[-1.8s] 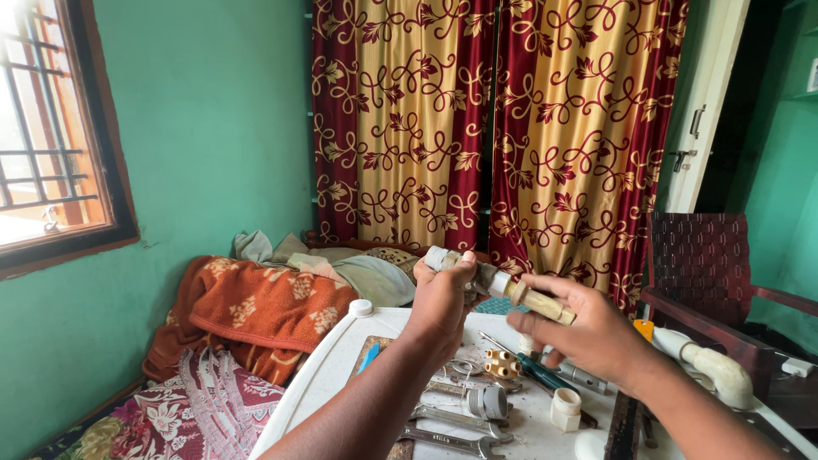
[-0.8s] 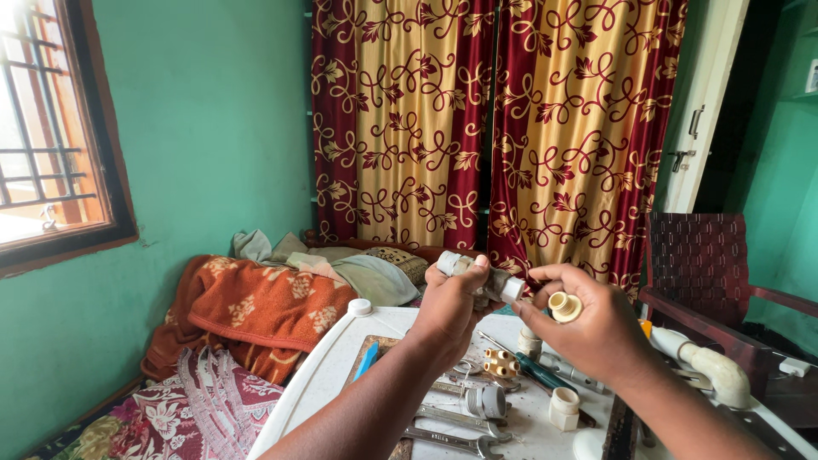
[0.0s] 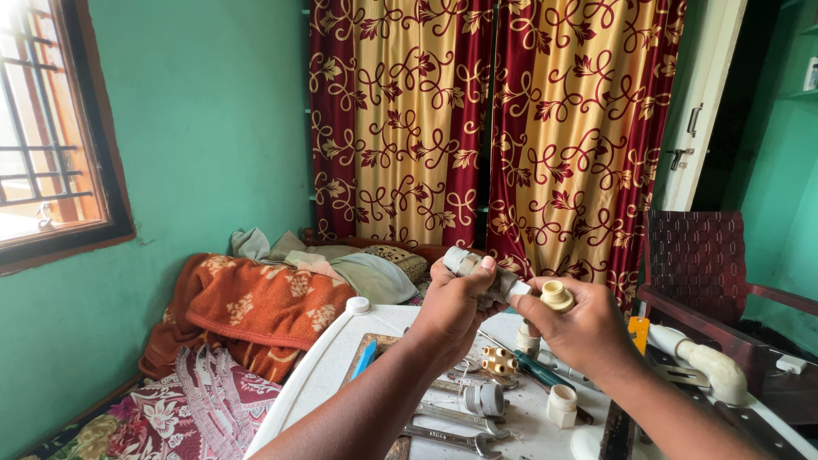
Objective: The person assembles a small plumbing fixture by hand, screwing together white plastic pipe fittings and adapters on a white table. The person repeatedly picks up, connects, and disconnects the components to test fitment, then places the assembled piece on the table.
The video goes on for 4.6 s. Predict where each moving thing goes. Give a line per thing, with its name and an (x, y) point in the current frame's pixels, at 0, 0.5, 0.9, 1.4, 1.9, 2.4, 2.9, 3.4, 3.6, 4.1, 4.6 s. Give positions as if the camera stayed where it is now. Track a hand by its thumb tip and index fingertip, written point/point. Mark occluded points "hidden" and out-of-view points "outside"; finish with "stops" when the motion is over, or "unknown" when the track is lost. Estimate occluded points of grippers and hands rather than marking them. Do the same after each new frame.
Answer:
grey valve fitting with plastic ends: (487, 276) (478, 275) (473, 283) (460, 280) (465, 276) (457, 285) (460, 272) stops
cream threaded pipe adapter: (556, 298) (543, 306) (539, 311) (539, 304) (536, 318) (537, 303) (531, 300) (531, 301) (532, 299) (530, 301) (526, 303)
left hand: (491, 258)/(488, 264) (475, 244)/(473, 256) (486, 263)/(483, 264) (474, 253)/(463, 255) (482, 253)/(465, 250) (475, 260)/(444, 268) (465, 253)/(480, 261) (455, 249)/(477, 258) (458, 248)/(471, 259) (462, 248)/(463, 259) (462, 249)/(451, 263)
right hand: (520, 305)/(525, 294) (505, 309)/(513, 282) (503, 308)/(517, 289) (504, 291)/(497, 295) (508, 290)/(496, 295) (511, 308)/(529, 290) (516, 309)/(527, 261) (513, 315)/(521, 290) (514, 315)/(520, 288) (509, 310)/(518, 291) (497, 315)/(512, 295)

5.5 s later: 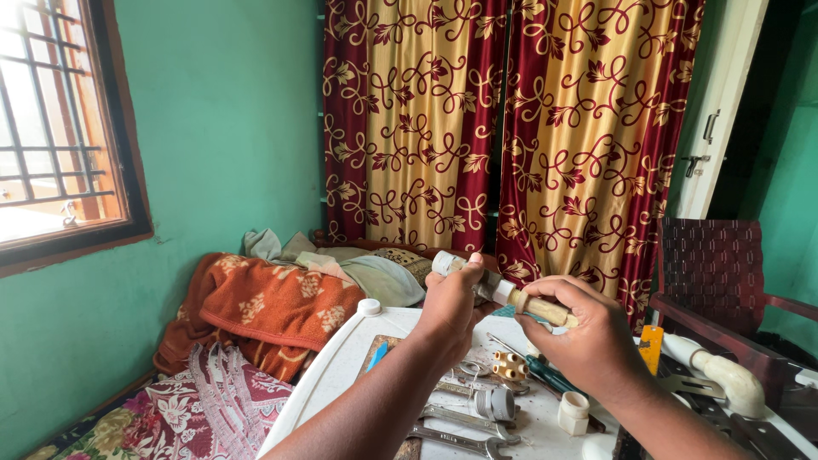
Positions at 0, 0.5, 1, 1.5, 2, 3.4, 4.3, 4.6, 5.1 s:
left hand: (477, 256)/(466, 266) (483, 258)/(476, 261) (481, 257)/(475, 264) (480, 258)/(473, 263) (482, 258)/(471, 262) (494, 257)/(468, 255) (497, 257)/(470, 244) (496, 256)/(469, 247) (477, 248)/(456, 249)
right hand: (520, 319)/(526, 290) (532, 297)/(520, 314) (528, 304)/(526, 305) (532, 300)/(523, 317) (529, 302)/(528, 307) (510, 320)/(528, 298) (520, 316)/(532, 276) (518, 312)/(526, 289) (525, 314)/(541, 274)

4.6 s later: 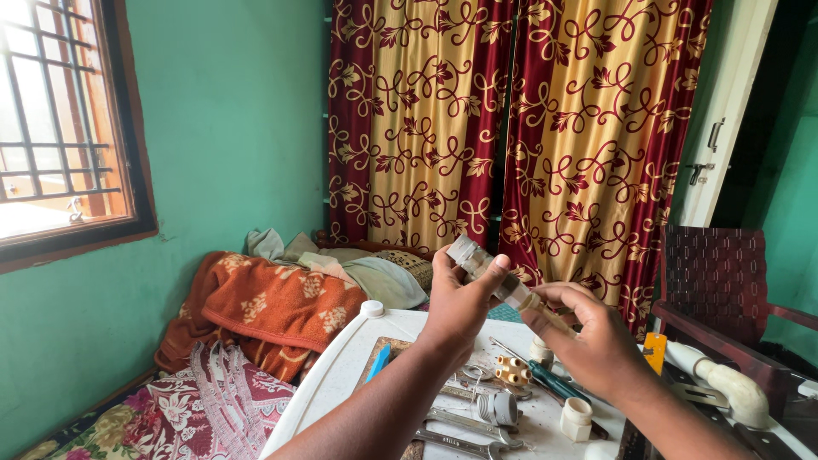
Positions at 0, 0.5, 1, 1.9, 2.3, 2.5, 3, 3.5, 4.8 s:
grey valve fitting with plastic ends: (489, 272) (476, 267) stops
cream threaded pipe adapter: (547, 316) (543, 304) (542, 298) (543, 300) (539, 300) (539, 299) (532, 306) (534, 304) (539, 302)
left hand: (502, 259)/(474, 249) (483, 252)/(461, 252) (479, 252)/(461, 259) (480, 247)/(462, 253) stops
right hand: (523, 316)/(531, 293) (530, 318)/(547, 279) (541, 311)/(550, 293) (540, 312)/(544, 294) (536, 312)/(540, 299) (538, 301)/(530, 306) (545, 297)/(541, 336) (543, 290)/(530, 305) (530, 307)/(534, 304)

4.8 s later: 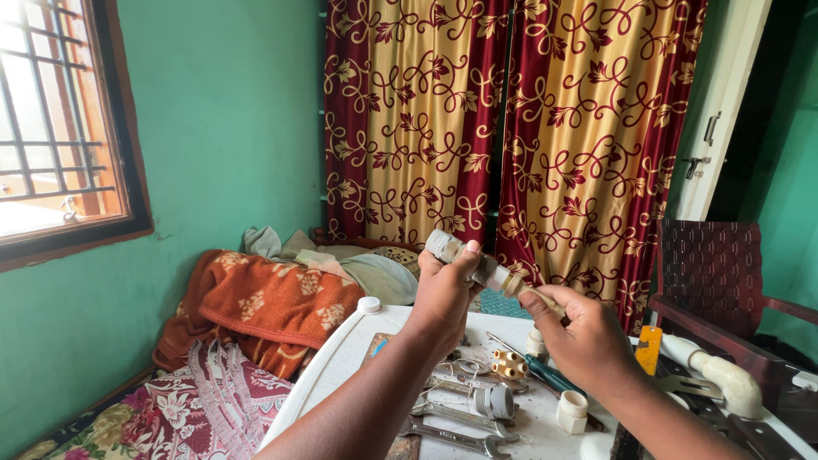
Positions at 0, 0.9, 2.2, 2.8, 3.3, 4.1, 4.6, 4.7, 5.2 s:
grey valve fitting with plastic ends: (468, 261) (466, 266) (463, 266) (462, 265) (467, 267) (466, 274) (460, 274) (460, 274) (479, 275)
cream threaded pipe adapter: (534, 296) (531, 299) (525, 306) (526, 302) (534, 304) (536, 312) (542, 307) (542, 316) (577, 365)
left hand: (475, 243)/(458, 246) (471, 247)/(459, 252) (470, 249)/(454, 249) (465, 248)/(451, 251) (470, 255)/(453, 254) (472, 256)/(454, 266) (461, 255)/(460, 267) (466, 253)/(450, 267) (494, 257)/(459, 267)
right hand: (525, 301)/(529, 298) (523, 298)/(528, 299) (541, 298)/(528, 306) (541, 294)/(527, 304) (542, 295)/(527, 302) (544, 298)/(531, 303) (542, 312)/(542, 293) (548, 315)/(551, 289) (569, 350)/(575, 341)

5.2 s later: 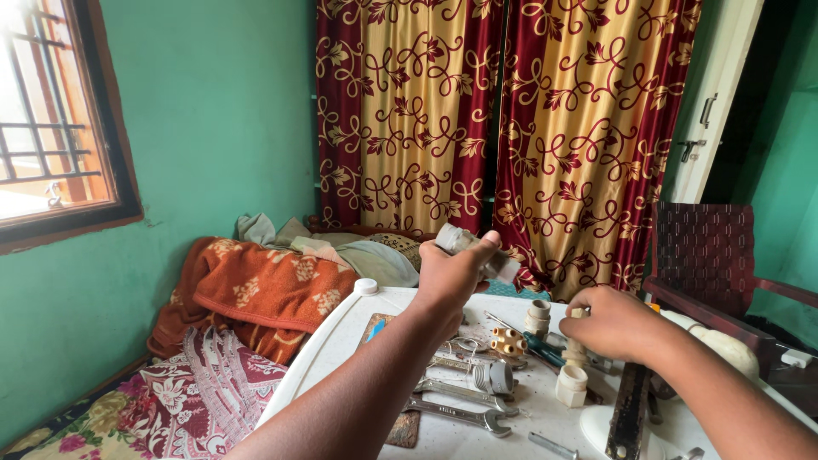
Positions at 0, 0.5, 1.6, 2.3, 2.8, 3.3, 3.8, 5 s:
grey valve fitting with plastic ends: (478, 254) (496, 259) (495, 256) (527, 277) (523, 279) (507, 267) (502, 268) (491, 272)
cream threaded pipe adapter: (575, 341) (571, 359) stops
left hand: (493, 236)/(458, 246) (519, 248)/(472, 239) (511, 244)/(475, 239) (572, 298)/(530, 263) (547, 255)/(530, 270) (522, 241)/(508, 256) (516, 240)/(503, 253) (502, 245)/(488, 257)
right hand: (566, 327)/(573, 319) (554, 289)/(565, 293) (531, 268)/(517, 270) (570, 269)/(568, 302) (576, 263)/(570, 302) (547, 260)/(540, 266) (549, 272)/(539, 268) (539, 269)/(523, 273)

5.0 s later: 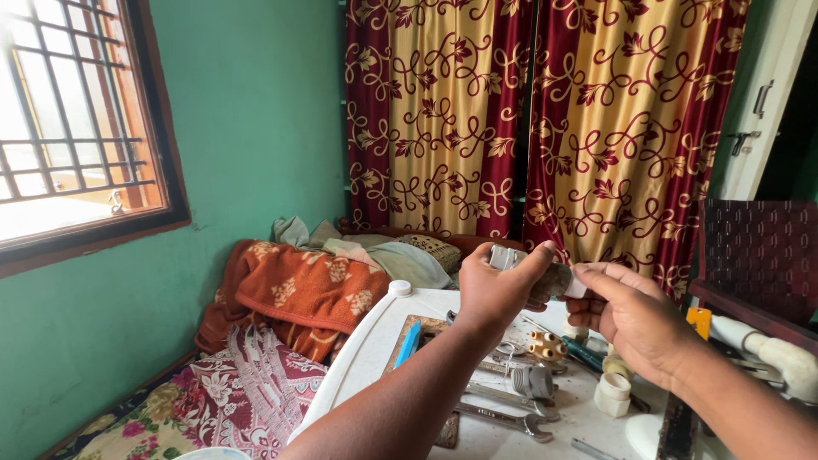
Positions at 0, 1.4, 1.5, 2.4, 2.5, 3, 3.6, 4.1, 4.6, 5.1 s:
right hand: (587, 270)/(569, 274) (594, 275)/(576, 277) (594, 277)/(580, 273) (591, 280)/(580, 270) (591, 283)/(581, 268) (589, 273)/(571, 276) (585, 290)/(571, 272) (592, 275)/(576, 278) (592, 266)/(572, 277) (589, 280)/(575, 275)

